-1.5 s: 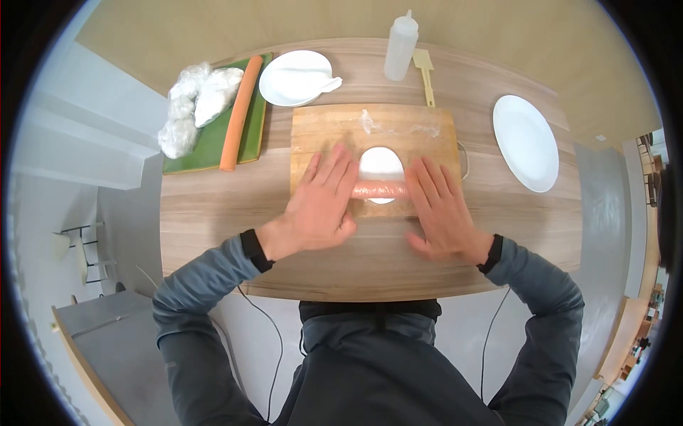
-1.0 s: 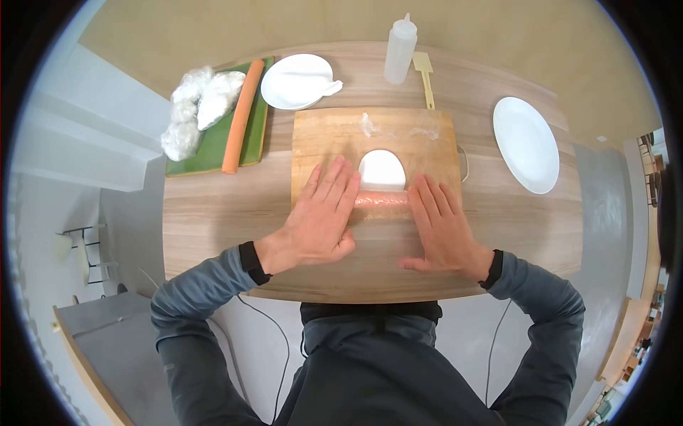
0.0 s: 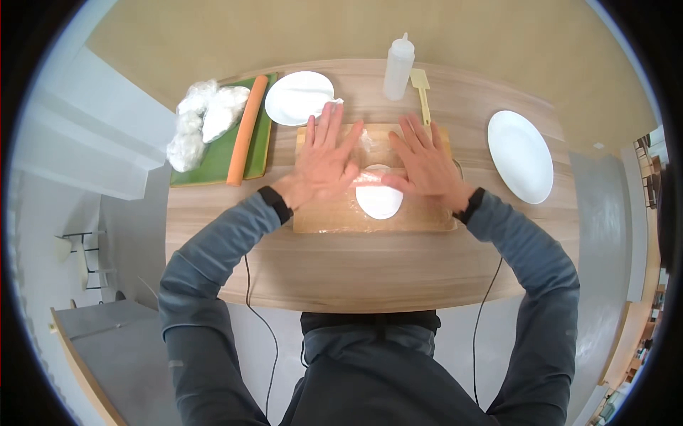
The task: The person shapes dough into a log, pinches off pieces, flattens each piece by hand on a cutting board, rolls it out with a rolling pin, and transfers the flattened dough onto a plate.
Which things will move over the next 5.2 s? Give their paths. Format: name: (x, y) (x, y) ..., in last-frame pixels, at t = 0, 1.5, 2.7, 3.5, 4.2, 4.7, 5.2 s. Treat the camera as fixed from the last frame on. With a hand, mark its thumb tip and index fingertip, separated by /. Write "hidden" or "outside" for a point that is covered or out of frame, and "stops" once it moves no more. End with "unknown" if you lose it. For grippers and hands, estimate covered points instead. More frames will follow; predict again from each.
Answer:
plastic-wrapped rolling pin: (376, 178) (379, 207) (376, 200) (376, 175) (377, 164) (379, 203) (378, 185)
left hand: (351, 164)/(358, 122) (353, 233)/(356, 176) (345, 206)/(361, 157) (351, 156)/(361, 112) (347, 140)/(355, 95) (348, 222)/(358, 170) (358, 183)/(354, 139)
right hand: (387, 179)/(399, 134) (396, 253)/(409, 185) (396, 236)/(399, 174) (388, 170)/(398, 123) (392, 146)/(399, 114) (397, 244)/(410, 178) (391, 203)/(408, 145)

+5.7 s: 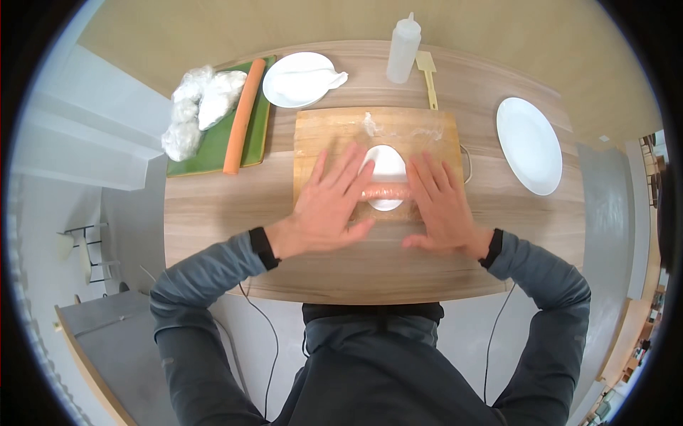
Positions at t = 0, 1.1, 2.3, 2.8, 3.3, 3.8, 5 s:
plastic-wrapped rolling pin: (384, 192) (385, 181) (382, 189) (384, 146) (381, 189) (395, 191) (500, 175)
left hand: (365, 222)/(372, 163) (363, 203)/(362, 146) (368, 221)/(365, 162) (368, 128)/(363, 90) (368, 218)/(362, 162) (321, 134)/(320, 131) (336, 157)/(320, 157)
right hand: (401, 242)/(415, 165) (396, 214)/(410, 149) (400, 237)/(411, 168) (394, 130)/(398, 92) (400, 212)/(400, 169) (443, 201)/(432, 166) (383, 181)/(358, 173)

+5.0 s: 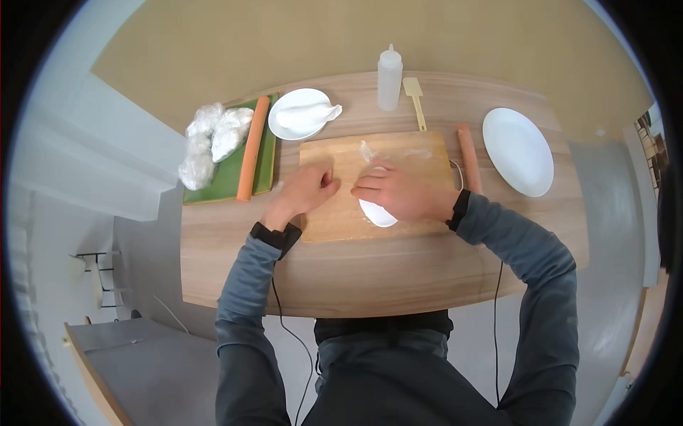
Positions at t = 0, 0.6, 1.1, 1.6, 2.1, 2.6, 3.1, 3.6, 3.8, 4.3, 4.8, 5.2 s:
flat oval white dough sheet: (377, 208) (472, 142) (517, 149) (521, 156) stops
white dough log: (307, 115) (307, 115) (307, 115) (315, 114) (347, 146) (360, 207) (358, 221) (348, 202) (342, 202) (321, 200) (319, 204) (302, 194)
small white dough piece: hidden hidden hidden hidden hidden hidden hidden (402, 252) (404, 243) (429, 206) (402, 232) (442, 187)
left hand: (338, 182)/(324, 183) (338, 183)/(326, 183) (334, 181)/(327, 178) (309, 123)/(314, 105) (339, 159)/(336, 139) (376, 226)/(361, 205) (378, 243)/(362, 227) (384, 260)/(378, 250) (380, 255)/(372, 245) (373, 251)/(359, 245) (372, 246)/(362, 240) (363, 226)/(341, 224)
right hand: (380, 200)/(357, 195) (488, 144)/(482, 124) (525, 154)/(531, 131) (482, 177)/(475, 151) (414, 181)/(398, 152) (385, 214)/(386, 201) (377, 238)/(379, 217) (398, 270)/(401, 265) (388, 262)/(397, 259) (414, 208)/(402, 198) (389, 238)/(391, 233) (440, 159)/(426, 145)

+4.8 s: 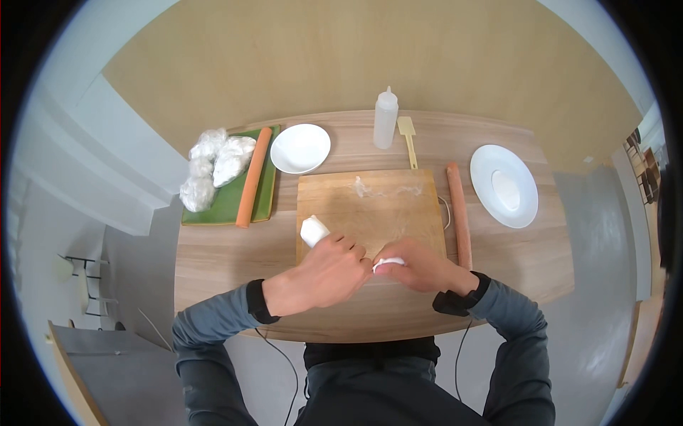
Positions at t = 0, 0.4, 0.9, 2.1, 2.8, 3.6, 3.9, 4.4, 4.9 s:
white dough log: (317, 234) (303, 224) (309, 140) (306, 148) stops
small white dough piece: (392, 262) (429, 221) (440, 252) (380, 221) (384, 206) hidden hidden (380, 235) hidden
left hand: (364, 274)/(356, 268) (357, 255)/(338, 253) (325, 141)/(321, 128) (364, 171)/(400, 177) (330, 222)/(317, 214) (328, 230)/(317, 214) stops
right hand: (380, 267)/(381, 263) (428, 196)/(416, 184) (442, 218)/(436, 248) (366, 251)/(385, 181) (374, 214)/(370, 192) (333, 228)/(342, 177) (348, 219)/(356, 172) (369, 248)/(362, 217) (361, 226)/(356, 208)

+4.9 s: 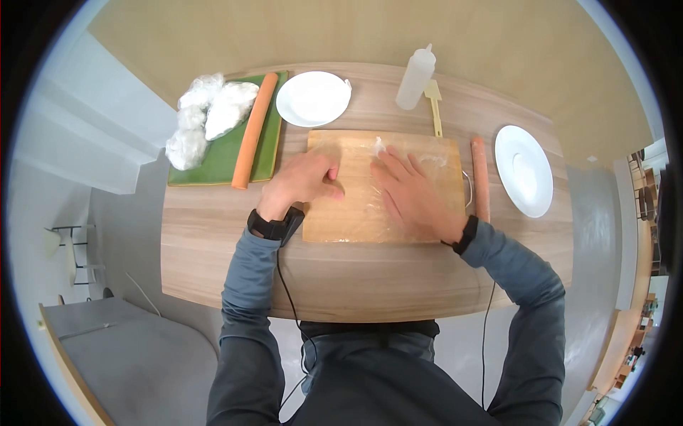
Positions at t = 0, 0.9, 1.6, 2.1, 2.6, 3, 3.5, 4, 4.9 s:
right hand: (382, 196)/(378, 175) (386, 236)/(383, 189) (373, 200)/(374, 154) (362, 214)/(367, 157) (362, 230)/(363, 169) (361, 209)/(367, 152) (394, 206)/(386, 188) (369, 209)/(369, 159) (392, 196)/(385, 168)

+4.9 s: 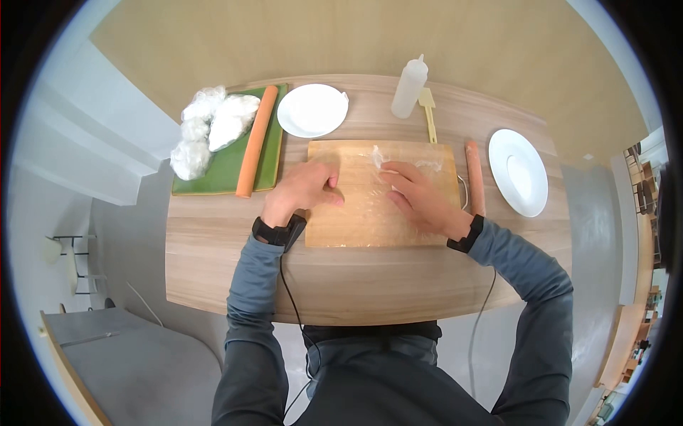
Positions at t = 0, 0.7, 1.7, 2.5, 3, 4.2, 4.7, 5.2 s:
right hand: (390, 202)/(383, 175) (374, 213)/(373, 166) (346, 198)/(347, 142) (358, 157)/(356, 135) (356, 178)/(349, 157) (354, 200)/(348, 168) (362, 195)/(351, 165) (353, 171)/(347, 151)

